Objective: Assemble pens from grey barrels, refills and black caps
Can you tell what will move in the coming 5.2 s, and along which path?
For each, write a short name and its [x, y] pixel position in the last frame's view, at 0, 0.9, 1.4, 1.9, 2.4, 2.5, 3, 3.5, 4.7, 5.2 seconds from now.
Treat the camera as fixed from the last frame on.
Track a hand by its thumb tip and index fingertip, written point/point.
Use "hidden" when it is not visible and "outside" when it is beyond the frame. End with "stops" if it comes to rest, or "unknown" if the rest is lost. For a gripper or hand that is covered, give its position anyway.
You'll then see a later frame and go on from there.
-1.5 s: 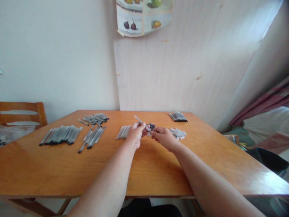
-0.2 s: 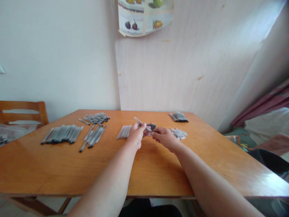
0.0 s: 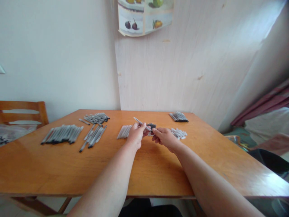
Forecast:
grey pen barrel: [142, 124] [143, 124] [140, 125] [139, 125] [139, 125] [139, 125] [139, 125] [137, 123] [125, 121] [124, 120]
small black pen tip: hidden hidden [157, 130] [163, 136] hidden hidden hidden hidden hidden hidden
left hand: [146, 123]/[144, 125] [147, 123]/[145, 126] [143, 123]/[143, 127] [143, 123]/[143, 126] [143, 123]/[143, 127] [143, 123]/[143, 126] [143, 124]/[144, 127] [140, 122]/[140, 124] [127, 123]/[127, 123] [125, 124]/[125, 122]
right hand: [153, 130]/[153, 136] [152, 133]/[153, 135] [159, 132]/[159, 132] [165, 137]/[165, 136] [166, 137]/[165, 137] [167, 137]/[165, 136] [166, 133]/[163, 132] [156, 132]/[157, 135] [158, 132]/[160, 134] [155, 133]/[158, 135]

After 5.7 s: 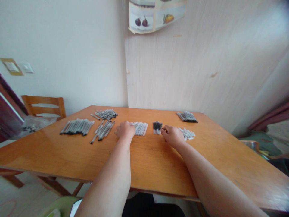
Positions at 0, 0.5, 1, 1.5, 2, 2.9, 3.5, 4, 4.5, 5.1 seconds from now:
grey pen barrel: hidden hidden hidden hidden hidden hidden [115, 130] [122, 119] [154, 112] [150, 119]
left hand: [133, 126]/[130, 127] [133, 127]/[131, 128] [131, 127]/[131, 126] [131, 125]/[131, 125] [128, 125]/[127, 125] [110, 135]/[110, 135] [114, 134]/[114, 133] [121, 126]/[121, 128] unknown
right hand: [162, 130]/[163, 133] [162, 129]/[164, 132] [163, 129]/[164, 132] [163, 129]/[164, 132] [162, 129]/[164, 132] [163, 129]/[164, 131] [163, 128]/[164, 131] [163, 126]/[163, 129] [159, 125]/[156, 130] [155, 129]/[156, 133]

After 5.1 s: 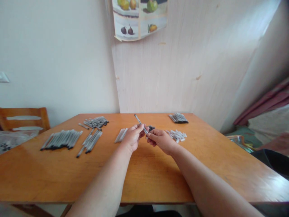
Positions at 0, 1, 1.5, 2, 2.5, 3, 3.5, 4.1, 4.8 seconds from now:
grey pen barrel: [141, 125] [125, 123] [132, 122] [138, 125] [145, 128] [146, 124] [142, 126] stops
clear pen cap: [147, 134] [154, 129] [175, 130] hidden hidden hidden hidden hidden hidden
left hand: [144, 125]/[145, 127] [132, 121]/[131, 124] [137, 124]/[137, 124] unknown
right hand: [147, 135]/[149, 139] [156, 132]/[157, 135] [176, 129]/[176, 131] [176, 133]/[176, 134] [158, 126]/[157, 134] [157, 127]/[157, 133] [155, 129]/[154, 135] [152, 131]/[154, 133] [153, 131]/[153, 137]

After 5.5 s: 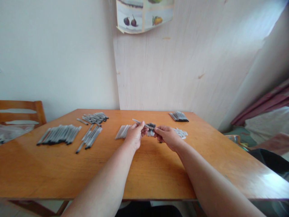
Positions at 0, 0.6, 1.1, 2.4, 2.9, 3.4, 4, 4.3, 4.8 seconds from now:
grey pen barrel: [143, 124] [143, 125] [140, 125] [141, 124] [118, 121] [122, 120] [124, 123] [126, 126] hidden
small black pen tip: hidden [155, 130] [163, 130] hidden hidden hidden hidden hidden hidden
left hand: [145, 122]/[144, 125] [145, 122]/[144, 126] [141, 121]/[141, 125] [144, 122]/[143, 124] [120, 117]/[122, 121] [123, 121]/[123, 120] [123, 126]/[123, 124] [125, 129]/[125, 127] [125, 130]/[125, 128]
right hand: [155, 128]/[156, 133] [154, 133]/[156, 132] [164, 132]/[164, 132] [157, 133]/[157, 136] [162, 132]/[163, 135] [160, 132]/[162, 134] [156, 131]/[159, 135] [157, 130]/[160, 134] [158, 129]/[160, 134]

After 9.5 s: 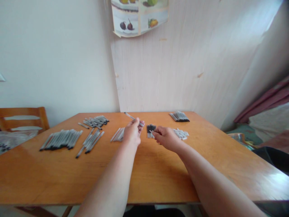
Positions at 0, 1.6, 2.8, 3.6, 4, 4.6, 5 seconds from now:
grey pen with black tip: [134, 119] [142, 122] [145, 124] stops
left hand: [139, 119]/[140, 122] [143, 127]/[144, 126] [149, 123]/[148, 125] stops

